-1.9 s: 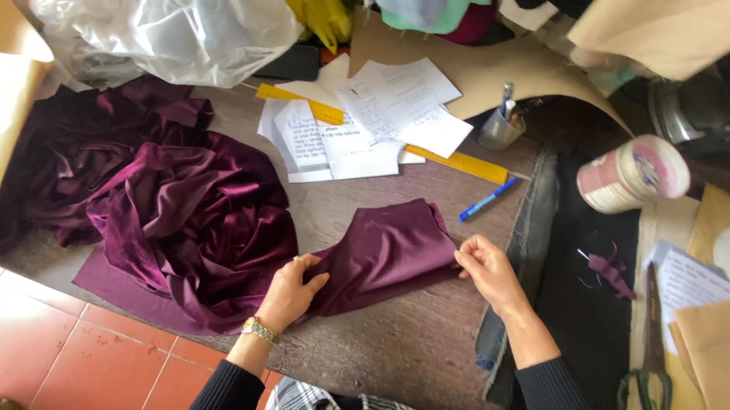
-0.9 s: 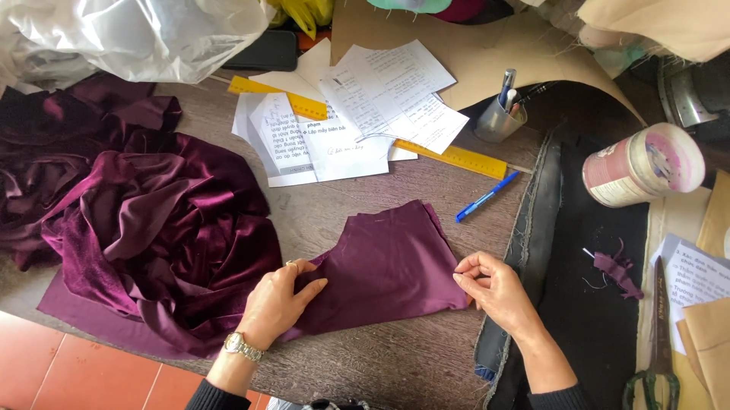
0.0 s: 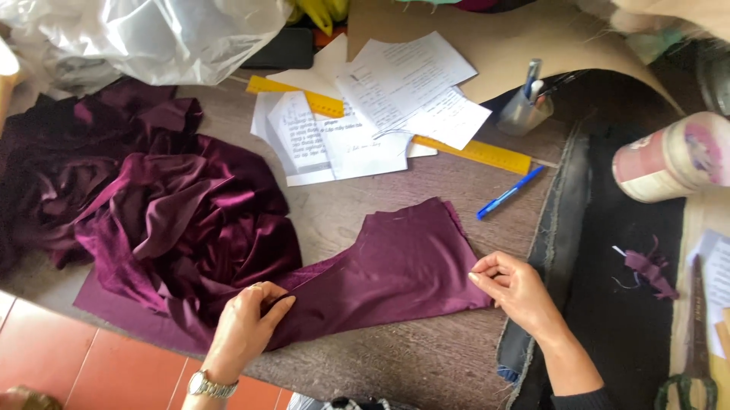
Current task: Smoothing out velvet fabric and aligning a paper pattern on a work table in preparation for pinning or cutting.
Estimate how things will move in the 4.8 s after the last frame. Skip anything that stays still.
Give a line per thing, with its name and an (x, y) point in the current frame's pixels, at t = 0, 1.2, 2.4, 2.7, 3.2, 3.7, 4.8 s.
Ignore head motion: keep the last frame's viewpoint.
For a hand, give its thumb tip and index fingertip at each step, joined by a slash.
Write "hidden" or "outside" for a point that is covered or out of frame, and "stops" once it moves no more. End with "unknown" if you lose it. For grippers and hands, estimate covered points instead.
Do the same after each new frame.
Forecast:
purple velvet fabric piece: (382, 279) (394, 269) (399, 267) (388, 269) (363, 277) (369, 276) (390, 275)
left hand: (293, 301)/(286, 305) (371, 220)/(362, 221) (379, 216)/(372, 214) (344, 227)/(342, 214) (270, 294)/(263, 290) (267, 282)/(257, 291) (376, 237)/(360, 236)
right hand: (470, 277)/(474, 278) (451, 198)/(452, 197) (457, 220)/(461, 221) (449, 218)/(451, 216) (449, 228)/(451, 230) (448, 226)/(453, 230) (450, 225)/(452, 221)

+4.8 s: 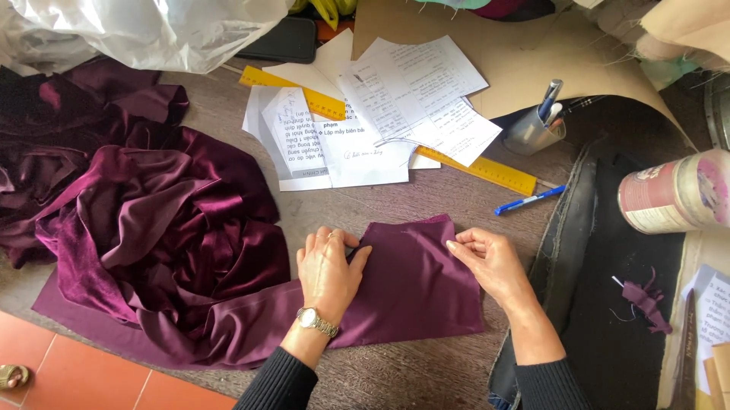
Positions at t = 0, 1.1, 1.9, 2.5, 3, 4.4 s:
purple velvet fabric piece: (382, 294) (384, 293) (384, 295) (390, 291) (392, 291) (412, 292)
left hand: (370, 252)/(353, 250) (364, 252)/(371, 245) (362, 246)/(372, 235) (369, 244)/(376, 237) (371, 245)/(376, 237) (396, 270)/(411, 254)
right hand: (448, 246)/(451, 241) (451, 239)/(453, 236) (449, 239)/(454, 237) (447, 240)/(451, 240) (448, 236)/(455, 236) (459, 225)/(446, 221)

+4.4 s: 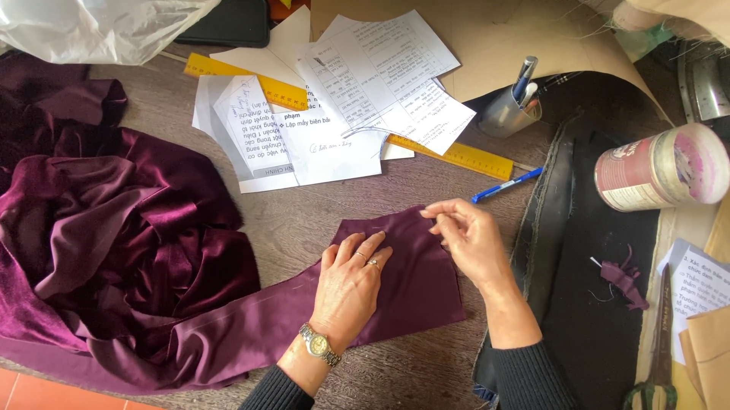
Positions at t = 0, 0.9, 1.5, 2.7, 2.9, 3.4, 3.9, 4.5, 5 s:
purple velvet fabric piece: (394, 290) (354, 278) (324, 310) (318, 307) (319, 307) (354, 304) (362, 306) (368, 295) (384, 279)
left hand: (375, 268)/(390, 250) (346, 320)/(353, 299) (261, 313)/(243, 295) (248, 297)/(245, 289) (248, 300)/(245, 287) (338, 312)/(344, 272) (340, 305)/(347, 265) (343, 281)/(348, 239) (360, 278)/(362, 245)
right hand: (439, 216)/(425, 213) (392, 250)/(377, 248) (367, 253)/(351, 250) (355, 272)/(338, 274) (355, 269)/(338, 268) (361, 263)/(347, 266) (358, 260)/(345, 263) (380, 245)/(363, 242) (459, 229)/(447, 225)

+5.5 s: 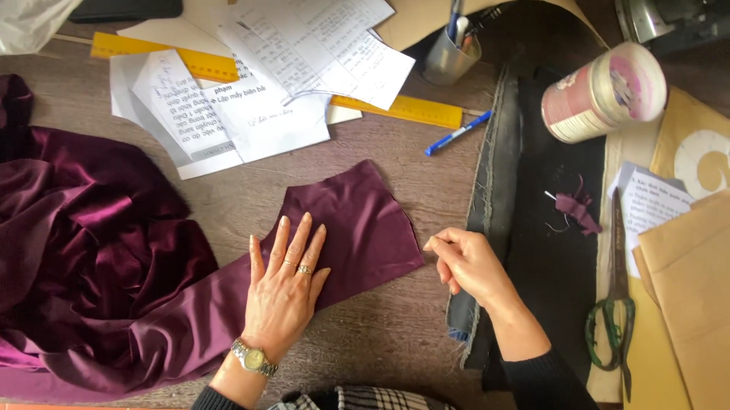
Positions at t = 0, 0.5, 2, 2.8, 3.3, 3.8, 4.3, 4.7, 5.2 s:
purple velvet fabric piece: (348, 237) (359, 241) (377, 240) (380, 227) (383, 227) (365, 224) (355, 230) stops
left hand: (329, 271)/(324, 227) (342, 267)/(340, 223) (369, 205)/(366, 178) (370, 200)/(366, 180) (370, 211)/(373, 202) (352, 184)/(347, 165) (334, 201)/(332, 190) (328, 207)/(331, 200) (333, 206)/(334, 183)
right hand: (431, 242)/(422, 254) (423, 249)/(417, 267) (395, 187)/(402, 193) (383, 166)/(377, 171) (374, 169)/(379, 173) (372, 174)/(372, 177) (371, 177)/(379, 179) (373, 167)/(377, 174) (373, 163)/(377, 169)

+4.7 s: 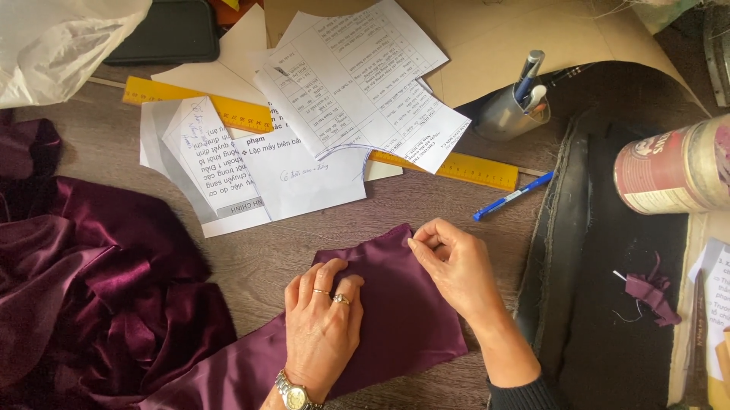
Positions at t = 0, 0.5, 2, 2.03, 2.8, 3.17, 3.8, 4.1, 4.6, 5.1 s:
purple velvet fabric piece: (383, 319) (384, 319) (318, 329) (317, 331) (317, 332) (315, 334) (316, 335) (318, 330) (279, 358) (341, 326)
left hand: (356, 290)/(360, 282) (361, 287)/(365, 262) (418, 309)/(425, 263) (418, 310)/(426, 263) (421, 317)/(433, 275) (421, 319)/(432, 275) (423, 321)/(434, 276) (424, 342)/(439, 300) (384, 323)/(372, 279) (320, 271)/(306, 268)
right hand: (409, 243)/(414, 251) (410, 238)/(414, 244) (471, 317)/(472, 329) (470, 319)/(471, 330) (470, 321)/(461, 319) (456, 327)/(456, 324) (465, 332)/(465, 328) (473, 330)/(470, 333) (385, 287)/(389, 238) (359, 291)/(351, 246)

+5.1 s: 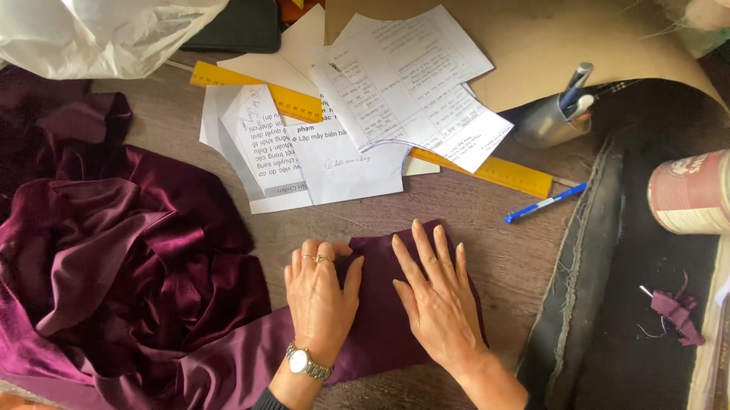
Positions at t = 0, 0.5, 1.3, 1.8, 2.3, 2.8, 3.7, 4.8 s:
purple velvet fabric piece: (376, 313) (382, 306) (349, 291) (329, 340) (334, 344) (337, 335) (342, 303) (389, 295)
left hand: (359, 260)/(346, 256) (371, 275)/(370, 255) (367, 353)/(360, 317) (253, 350)/(229, 337) (279, 342)/(273, 309) (273, 350)/(254, 342) (281, 286)/(267, 287) (392, 291)/(380, 241)
right hand: (396, 282)/(394, 239) (393, 283)/(389, 242) (384, 288)/(383, 246) (379, 293)/(380, 248) (381, 294)/(382, 249) (382, 291)/(383, 248) (398, 284)/(407, 241) (400, 275)/(412, 232)

